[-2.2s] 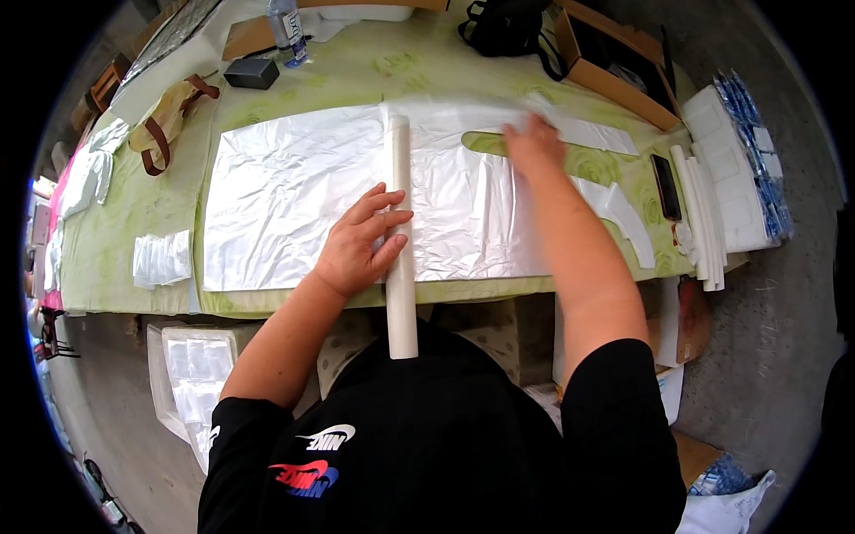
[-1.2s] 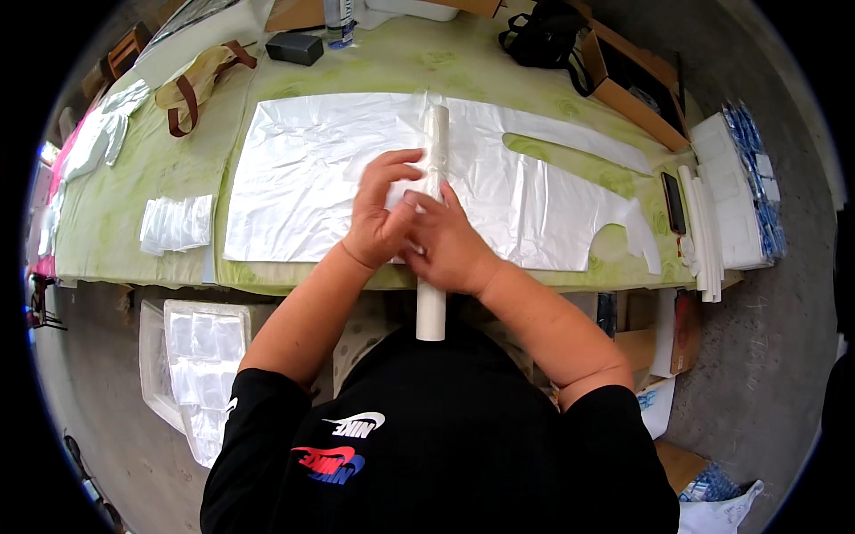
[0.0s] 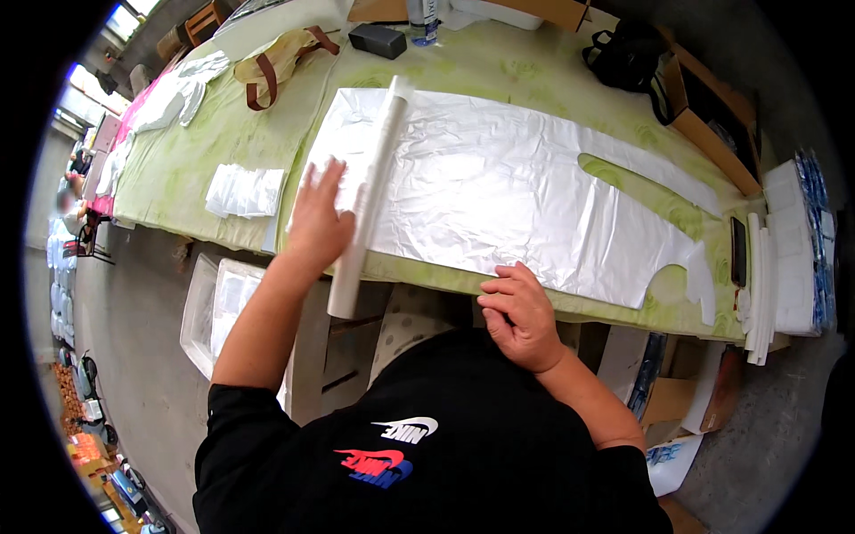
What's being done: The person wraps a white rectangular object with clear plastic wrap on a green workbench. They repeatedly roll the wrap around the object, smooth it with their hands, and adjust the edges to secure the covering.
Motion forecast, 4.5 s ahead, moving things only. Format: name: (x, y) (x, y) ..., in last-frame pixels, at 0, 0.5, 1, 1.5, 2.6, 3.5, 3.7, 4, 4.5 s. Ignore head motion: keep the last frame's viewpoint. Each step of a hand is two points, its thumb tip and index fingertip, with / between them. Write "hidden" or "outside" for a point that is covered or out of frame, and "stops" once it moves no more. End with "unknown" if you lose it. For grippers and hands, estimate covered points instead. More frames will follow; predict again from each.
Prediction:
cream plastic tube: (367, 198) (303, 175) (446, 211) (477, 198) (556, 176) (557, 184) stops
thin white plastic apron: (366, 174) (310, 156) (448, 173) (473, 158) (479, 230) (511, 223) (503, 229) (490, 239) (490, 234)
left hand: (338, 209)/(345, 162) (321, 188)/(291, 148) (441, 174)/(463, 187) (487, 179)/(449, 127) (463, 296)/(477, 281) (478, 253)/(479, 225) (476, 253)/(471, 231) (471, 256)/(468, 236) (493, 288)/(501, 225)
right hand: (482, 313)/(481, 304) (500, 321)/(499, 314) (449, 322)/(458, 263) (477, 317)/(482, 266) (596, 251)/(601, 218) (515, 250)/(515, 253) (513, 248)/(515, 251) (509, 253)/(512, 255) (505, 259)/(513, 236)

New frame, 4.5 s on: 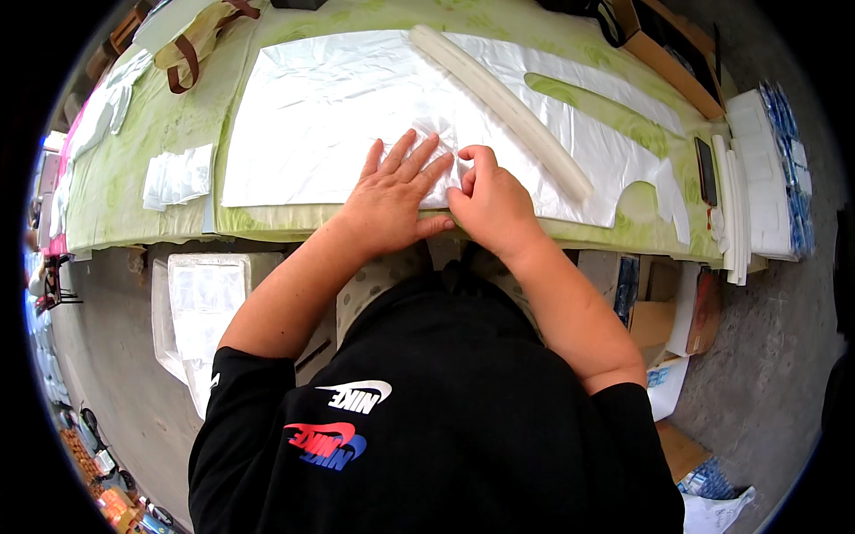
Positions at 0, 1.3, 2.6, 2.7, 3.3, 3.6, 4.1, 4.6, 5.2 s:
cream plastic tube: (505, 107) (505, 107) (505, 107) (505, 107) (500, 104) (518, 145) (526, 153) (536, 149) (536, 149)
thin white plastic apron: (437, 167) (457, 179) (195, 169) (196, 169) (198, 181) hidden hidden hidden hidden
thin white plastic apron: hidden hidden hidden hidden (423, 129) (423, 129) (423, 129) (460, 135) (520, 138)
left hand: (448, 224)/(448, 156) (449, 205)/(453, 155) (199, 167)/(182, 145) (198, 167)/(183, 145) (227, 167)/(210, 142) (337, 175)/(341, 128) (513, 217)/(533, 172) (571, 200)/(565, 185) (573, 176)/(566, 170)
right hand: (456, 190)/(463, 165) (477, 192)/(484, 183) (446, 228)/(443, 212) (446, 227)/(443, 212) (562, 196)/(567, 161) (526, 248)/(550, 210) (541, 258)/(560, 235) (558, 255)/(561, 238) (621, 164)/(641, 145)

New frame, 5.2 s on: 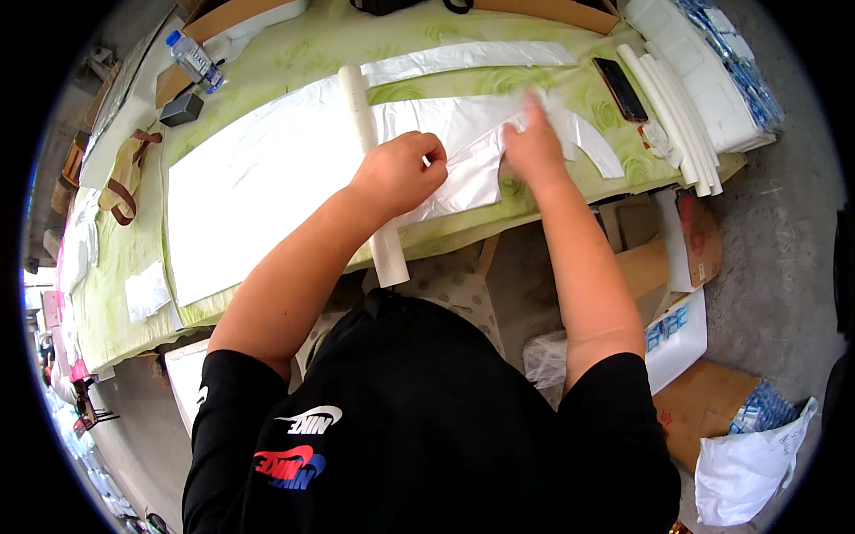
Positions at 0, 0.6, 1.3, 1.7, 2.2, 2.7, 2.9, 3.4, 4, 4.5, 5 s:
cream plastic tube: (367, 158) (367, 158) (367, 158) (359, 176) (322, 189) (287, 199) (286, 197) (287, 199) (288, 202) (282, 204) (272, 210)
thin white plastic apron: (414, 147) (434, 151) (349, 165) (333, 161) (330, 168) (316, 182) (317, 180) (331, 177) (322, 176) (303, 179) (287, 190)
left hand: (439, 168)/(436, 164) (453, 87)/(448, 89) (313, 176)/(311, 138) (357, 194)/(353, 154) (348, 197)/(354, 176) (308, 227)/(303, 198) (307, 228)/(303, 199) (304, 225)/(303, 198) (310, 222)/(307, 197) (289, 223)/(296, 202) (259, 208)/(253, 192)
right hand: (506, 127)/(524, 97) (516, 131)/(525, 96) (537, 124)/(543, 104) (393, 224)/(382, 205) (397, 207)/(385, 182) (324, 179)/(316, 147) (337, 122)/(351, 88) (516, 74)/(543, 47) (410, 121)/(422, 87) (304, 261)/(287, 244) (270, 280)/(266, 268)

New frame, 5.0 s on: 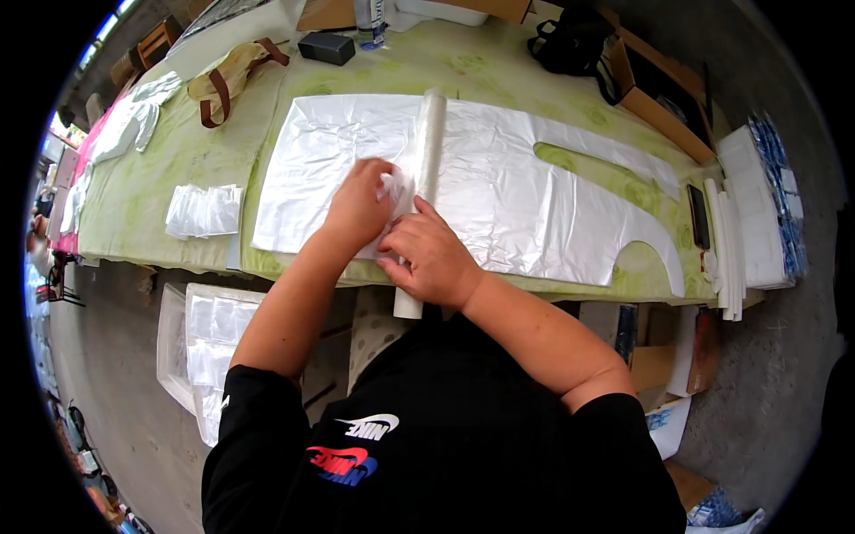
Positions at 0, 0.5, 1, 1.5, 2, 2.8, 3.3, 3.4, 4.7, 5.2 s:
cream plastic tube: (421, 200) (365, 198) (276, 179) (338, 176) (434, 195) (467, 195) (520, 173) stops
thin white plastic apron: (394, 180) (350, 176) (283, 155) (339, 142) (428, 159) (414, 206) (450, 229) (458, 245) (462, 221) (469, 257)
left hand: (387, 188)/(389, 170) (350, 196)/(351, 184) (297, 185)/(279, 150) (333, 159)/(323, 123) (445, 168)/(423, 123) (425, 213)/(427, 195) (443, 292)/(459, 279) (442, 297)/(464, 286) (468, 269)/(468, 206) (442, 270)/(466, 241)
right hand: (387, 265)/(388, 252) (427, 280)/(426, 275) (461, 305)/(462, 298) (450, 304)/(452, 275) (439, 296)/(443, 249) (532, 254)/(538, 219) (518, 261)/(514, 217) (485, 277)/(468, 250) (473, 240)/(483, 225) (502, 275)/(493, 249)

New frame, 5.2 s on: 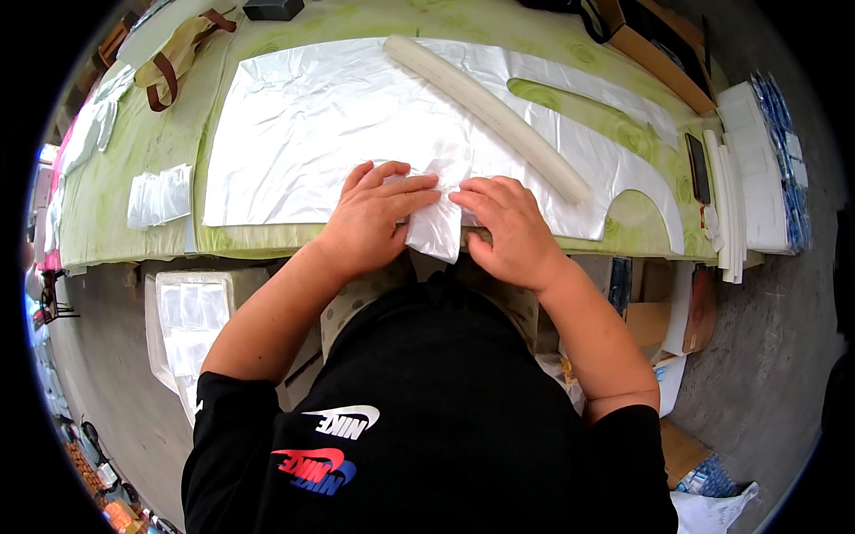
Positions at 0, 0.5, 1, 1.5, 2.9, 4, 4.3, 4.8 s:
cream plastic tube: (493, 113) (493, 113) (493, 113) (493, 113) (493, 113) (504, 165) stops
thin white plastic apron: (436, 211) (445, 176) (446, 181) (415, 242) (182, 193) hidden hidden hidden
thin white plastic apron: hidden hidden hidden (402, 144) (402, 144) (402, 144) (422, 142) (460, 153)
left hand: (407, 227)/(432, 193) (425, 185)/(411, 180) (443, 203)/(448, 152) (402, 255)/(416, 254) (201, 184)/(196, 164) (531, 209)/(547, 171) (562, 209)/(561, 193) (561, 187)/(554, 181)
right hand: (475, 230)/(461, 201) (463, 188)/(473, 193) (466, 190)/(467, 147) (440, 253)/(432, 206) (489, 235)/(480, 222) (525, 263)/(560, 226) (523, 254)/(540, 217) (595, 217)/(602, 195)

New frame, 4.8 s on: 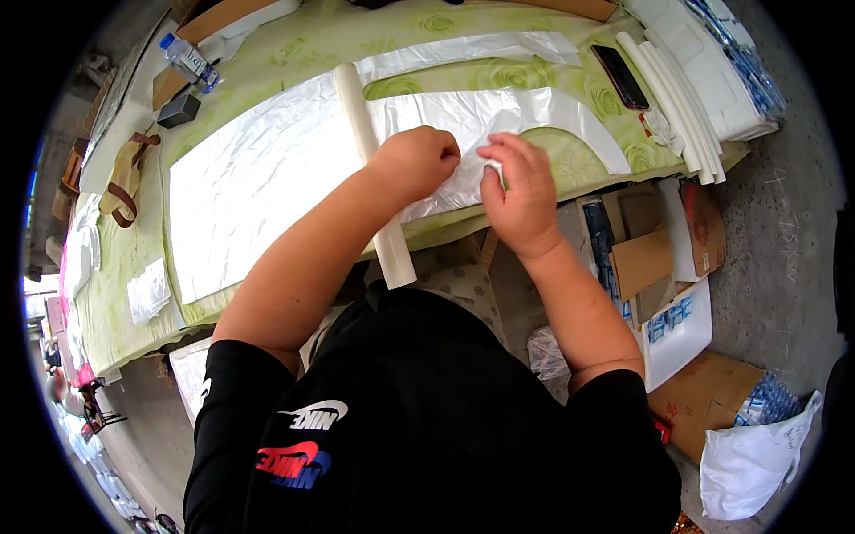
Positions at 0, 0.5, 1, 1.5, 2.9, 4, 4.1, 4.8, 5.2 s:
cream plastic tube: (370, 167) (370, 167) (370, 167) (370, 167) (324, 189) (304, 198) (302, 200) (257, 221) (223, 237)
thin white plastic apron: (401, 160) (415, 163) (449, 156) (347, 166) (332, 169) (283, 177) (277, 180) (235, 203) (211, 219)
left hand: (453, 160)/(449, 157) (442, 135)/(439, 140) (479, 116)/(461, 78) (271, 126)/(275, 130) (332, 203)/(339, 175) (292, 203)/(295, 182) (283, 201)/(284, 182) (245, 233)/(246, 216) (229, 253)/(215, 215)
right hand: (488, 175)/(481, 150) (477, 211)/(472, 190) (499, 120)/(493, 76) (529, 109)/(537, 87) (355, 159)/(347, 126) (348, 164)/(339, 126) (324, 187)/(306, 149) (281, 301)/(274, 295) (327, 289)/(317, 283)

